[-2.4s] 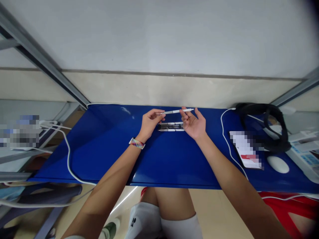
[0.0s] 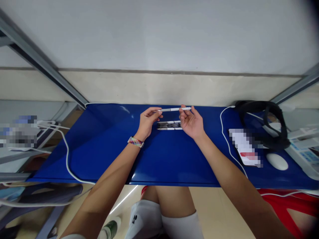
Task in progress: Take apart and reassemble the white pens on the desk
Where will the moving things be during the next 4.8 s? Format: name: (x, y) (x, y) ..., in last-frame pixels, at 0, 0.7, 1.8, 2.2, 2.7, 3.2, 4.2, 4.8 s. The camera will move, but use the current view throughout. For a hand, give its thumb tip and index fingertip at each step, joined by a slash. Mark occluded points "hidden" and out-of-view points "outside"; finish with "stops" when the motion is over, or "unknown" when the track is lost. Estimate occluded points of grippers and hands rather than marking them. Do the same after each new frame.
white pen with grey grip: (174, 110) (175, 110) (175, 110) (176, 110) (173, 110) (171, 118) (170, 122) (170, 122)
left hand: (163, 112)/(161, 109) (164, 113)/(162, 111) (164, 113)/(162, 111) (164, 113)/(163, 111) (162, 111)/(160, 110) (161, 117)/(163, 118) (162, 117)/(164, 117) (161, 113)/(165, 115)
right hand: (190, 106)/(183, 107) (190, 108)/(183, 106) (191, 107)/(183, 106) (190, 107)/(184, 106) (184, 108)/(183, 108) (182, 118)/(178, 116) (181, 116)/(178, 116) (179, 116)/(174, 116)

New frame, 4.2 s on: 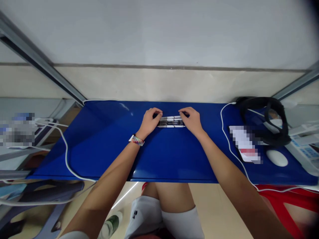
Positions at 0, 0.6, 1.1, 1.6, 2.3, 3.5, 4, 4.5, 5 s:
white pen with grey grip: (171, 126) (171, 126) (171, 126) (166, 129) (170, 117) (170, 110) (170, 110) (171, 108) (175, 105)
left hand: (162, 114)/(163, 114) (160, 109)/(165, 112) (160, 109)/(164, 112) (158, 108)/(161, 113) (169, 112)/(168, 116) (158, 104)/(158, 115) (156, 104)/(160, 113) (157, 104)/(157, 114) (157, 107)/(156, 105)
right hand: (181, 113)/(177, 112) (179, 112)/(174, 113) (178, 114)/(173, 115) (170, 130)/(168, 131) (173, 118)/(172, 117) (180, 110)/(181, 107) (180, 111)/(181, 108) (183, 109)/(183, 106) (187, 105)/(190, 104)

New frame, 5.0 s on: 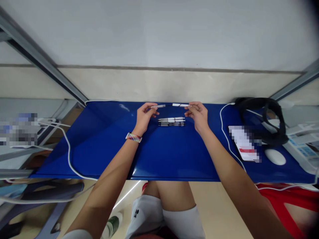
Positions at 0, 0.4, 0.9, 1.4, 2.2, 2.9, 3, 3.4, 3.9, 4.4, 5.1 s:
left hand: (158, 107)/(157, 105) (158, 107)/(157, 106) (157, 104)/(155, 109) (157, 104)/(155, 110) (162, 106)/(160, 118) (165, 112)/(164, 107) (165, 113)/(163, 107) (161, 108)/(162, 109) (163, 110)/(162, 104) (164, 111)/(163, 110) (166, 112)/(162, 111)
right hand: (187, 105)/(190, 105) (191, 103)/(193, 103) (194, 102)/(197, 102) (193, 101)/(197, 103) (186, 105)/(191, 105) (185, 107)/(189, 104) (185, 106)/(189, 105) (184, 107)/(184, 105) (183, 108)/(183, 107) (183, 108)/(183, 107) (186, 106)/(189, 107)

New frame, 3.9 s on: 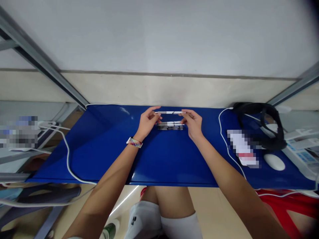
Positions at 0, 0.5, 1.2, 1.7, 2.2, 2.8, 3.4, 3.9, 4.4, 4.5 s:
left hand: (162, 114)/(161, 108) (163, 115)/(162, 114) (165, 116)/(161, 115) stops
right hand: (182, 112)/(182, 111) (182, 113)/(182, 111) (185, 111)/(188, 111) stops

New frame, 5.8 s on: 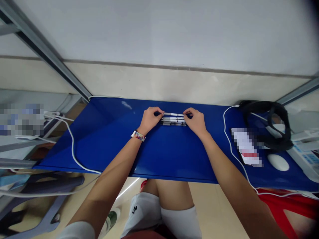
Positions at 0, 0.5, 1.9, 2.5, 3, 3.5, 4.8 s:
left hand: (163, 115)/(165, 114) (160, 116)/(164, 116) (163, 110)/(166, 113) (164, 108)/(166, 111) (164, 106)/(166, 111) (165, 106)/(166, 110) (161, 107)/(164, 109)
right hand: (186, 116)/(183, 114) (186, 117)/(182, 117) (187, 115)/(182, 115) (188, 114)/(181, 113) (194, 107)/(187, 106) (190, 107)/(182, 102) (195, 106)/(188, 108)

